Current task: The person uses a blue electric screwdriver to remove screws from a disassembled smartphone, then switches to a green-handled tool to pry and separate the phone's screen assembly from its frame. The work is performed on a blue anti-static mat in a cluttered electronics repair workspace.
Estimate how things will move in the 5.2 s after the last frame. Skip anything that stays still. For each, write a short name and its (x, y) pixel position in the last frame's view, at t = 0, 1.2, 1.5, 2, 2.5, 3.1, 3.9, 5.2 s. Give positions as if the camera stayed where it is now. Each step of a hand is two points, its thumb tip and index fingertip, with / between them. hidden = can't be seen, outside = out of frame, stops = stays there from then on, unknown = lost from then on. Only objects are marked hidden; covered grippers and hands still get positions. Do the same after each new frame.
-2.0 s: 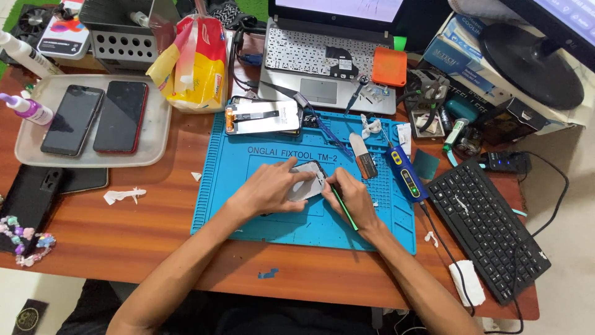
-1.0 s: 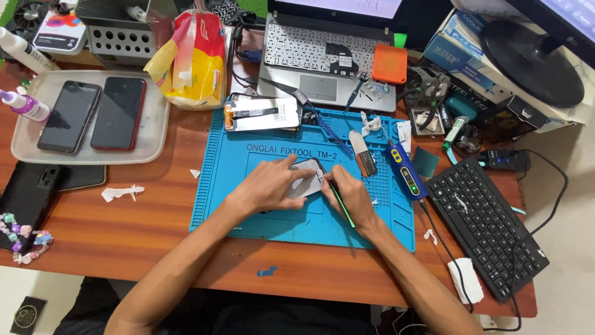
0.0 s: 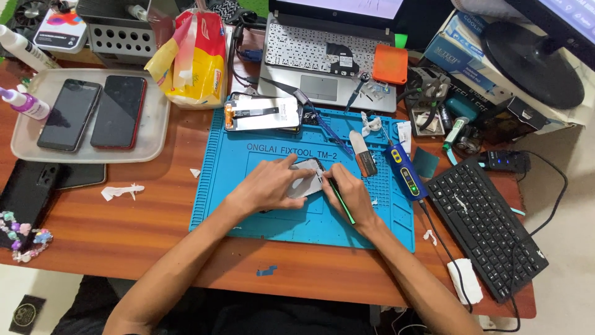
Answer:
left hand: (304, 199)/(310, 175) (305, 200)/(310, 175) (305, 199)/(310, 175) (304, 200)/(310, 175) (303, 201)/(313, 174) (306, 203)/(324, 174) stops
right hand: (322, 177)/(326, 180) (325, 184)/(328, 187) (323, 182)/(325, 184) (321, 182)/(323, 184) (336, 165)/(331, 163) (330, 168)/(333, 168) (330, 169)/(338, 173) (331, 170)/(336, 173)

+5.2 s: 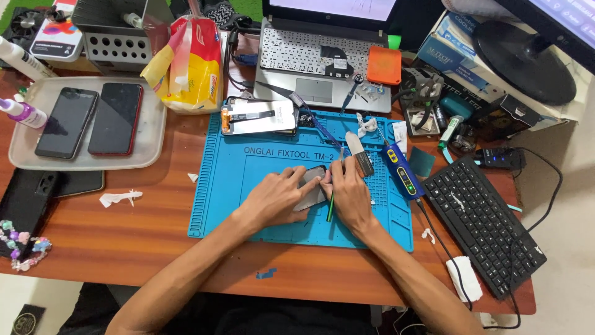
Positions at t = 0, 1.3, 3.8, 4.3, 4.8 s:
green-handled pry tool: (333, 196) (360, 186) (343, 207) (340, 209) (343, 204)
right hand: (328, 172)/(333, 174) (348, 161)/(348, 163) (321, 183)/(323, 186) (319, 191)/(326, 191) (323, 186)/(326, 185)

